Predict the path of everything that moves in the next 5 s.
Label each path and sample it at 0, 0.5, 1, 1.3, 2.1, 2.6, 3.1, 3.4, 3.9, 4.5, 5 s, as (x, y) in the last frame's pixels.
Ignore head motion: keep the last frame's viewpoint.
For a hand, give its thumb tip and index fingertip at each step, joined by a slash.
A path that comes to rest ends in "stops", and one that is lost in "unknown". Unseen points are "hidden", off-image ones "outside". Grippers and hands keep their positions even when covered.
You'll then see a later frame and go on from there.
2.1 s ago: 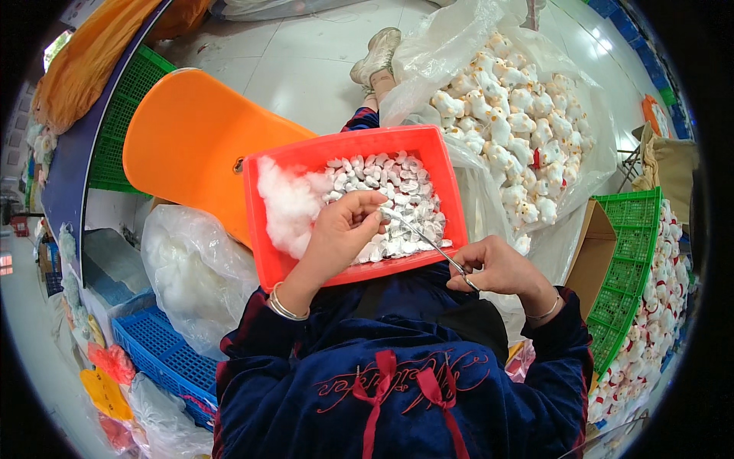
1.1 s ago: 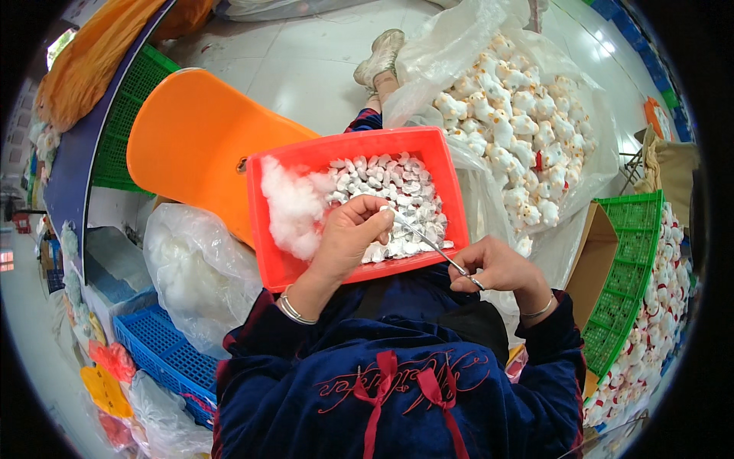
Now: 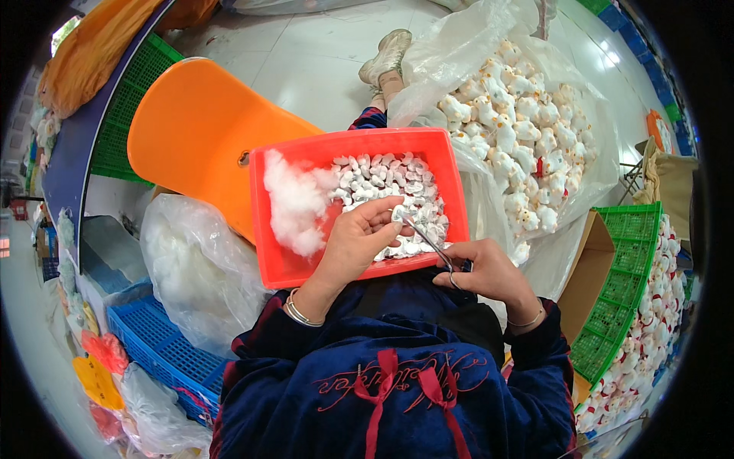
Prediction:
metal forceps: (432, 244) (430, 246) (433, 249) (435, 244) (426, 245) (422, 246) (419, 243) stops
small white fabric piece: (400, 213) (394, 213) (404, 224) (408, 217) (395, 222) (390, 213) (392, 211) (395, 210) (395, 209) (387, 212) (385, 212)
left hand: (398, 223)/(403, 207) (393, 223)/(396, 207) (403, 230)/(404, 224) (403, 223)/(404, 217) (392, 228)/(396, 229) (383, 213)/(391, 214) (384, 214)/(392, 206) (390, 216)/(397, 212) (388, 218)/(397, 210) (382, 221)/(387, 213) (374, 209)/(379, 213)
right hand: (436, 280)/(450, 270) (438, 283)/(447, 272) (431, 282)/(436, 268) (433, 279)/(441, 266) (435, 280)/(441, 257) (422, 284)/(430, 268) (418, 282)/(426, 264) (412, 285)/(420, 267) (416, 284)/(424, 267) (420, 279)/(429, 264) (420, 281)/(426, 251)

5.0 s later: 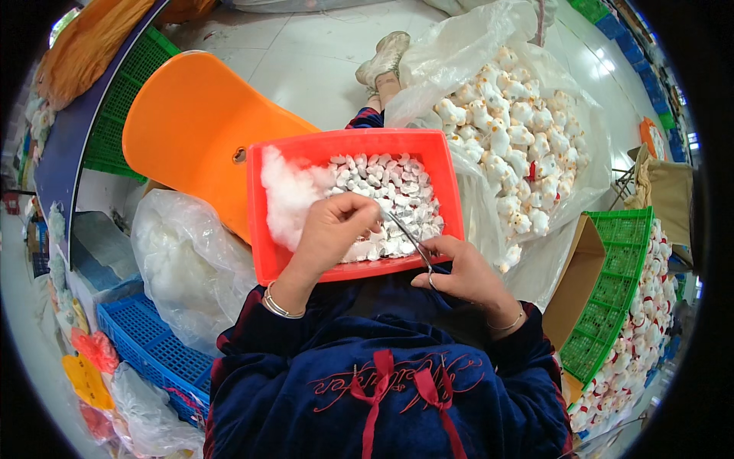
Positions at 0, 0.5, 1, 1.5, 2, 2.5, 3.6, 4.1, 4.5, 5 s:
metal forceps: (413, 240) (412, 238) (412, 234) (412, 230) (394, 240) (367, 234) (416, 238) (381, 225) (384, 215) (376, 227)
small white fabric piece: (382, 211) (378, 210) (334, 193) (287, 192) (280, 192) (274, 191) hidden (302, 176) (282, 162) (301, 163)
wad of white stuffing: (290, 199) (290, 199) (290, 199) (290, 199) (290, 199) (290, 199) (332, 253) (324, 226) (320, 218) (322, 215)
left hand: (372, 208)/(376, 212) (378, 212)/(380, 203) (329, 196)/(337, 186) (280, 189)/(284, 186) (273, 187)/(279, 186) (265, 187)/(273, 185) (312, 212)/(307, 214) (294, 172)/(306, 166) (274, 158)/(286, 169) (289, 159)/(300, 168)
right hand: (416, 280)/(421, 250) (422, 276)/(424, 243) (428, 259)/(435, 201) (445, 246)/(430, 216) (431, 252)/(416, 230) (397, 245)/(387, 228) (439, 260)/(413, 240) (390, 253)/(384, 227) (410, 258)/(398, 214) (398, 254)/(392, 225)

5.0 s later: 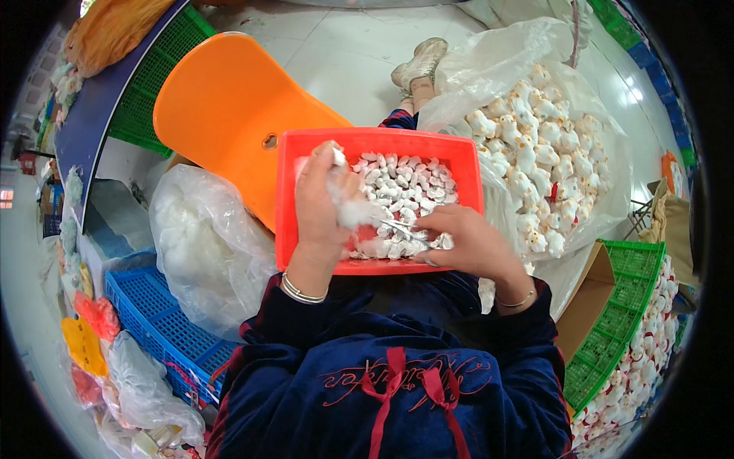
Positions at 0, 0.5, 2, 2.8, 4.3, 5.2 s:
metal forceps: (401, 227) (383, 222) (405, 232) (403, 225) (447, 206) (447, 217)
small white fabric piece: (337, 155) (343, 157) (370, 174) (359, 159) (395, 180) (405, 194)
wad of white stuffing: (354, 208) (345, 200) (372, 229) (372, 205) (386, 211) (392, 223)
left hand: (326, 149)/(336, 160) (324, 144)/(336, 151) (355, 162)/(368, 166) (343, 146)/(357, 160) (397, 185)/(399, 179) (409, 201)/(407, 199)
right hand: (420, 257)/(417, 227) (405, 249)/(398, 221) (413, 258)/(408, 235) (422, 254)/(420, 229) (468, 243)/(469, 214) (465, 250)/(464, 222)

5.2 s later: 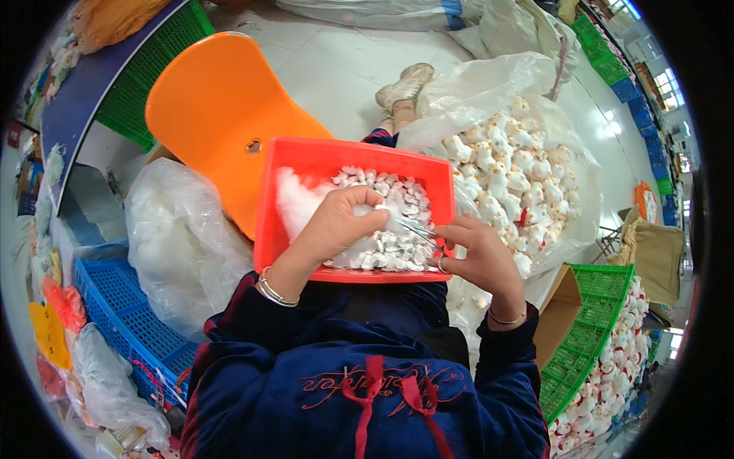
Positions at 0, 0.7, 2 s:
metal forceps: (420, 232) (477, 232) (432, 232)
small white fabric piece: (382, 208) (356, 176) (387, 200)
wad of white stuffing: (369, 233) (354, 219) (383, 221)
left hand: (386, 214)/(384, 212) (357, 179)/(365, 183) (384, 208)/(388, 206)
right hand: (436, 263)/(436, 237) (460, 254)/(474, 198) (446, 261)/(445, 235)

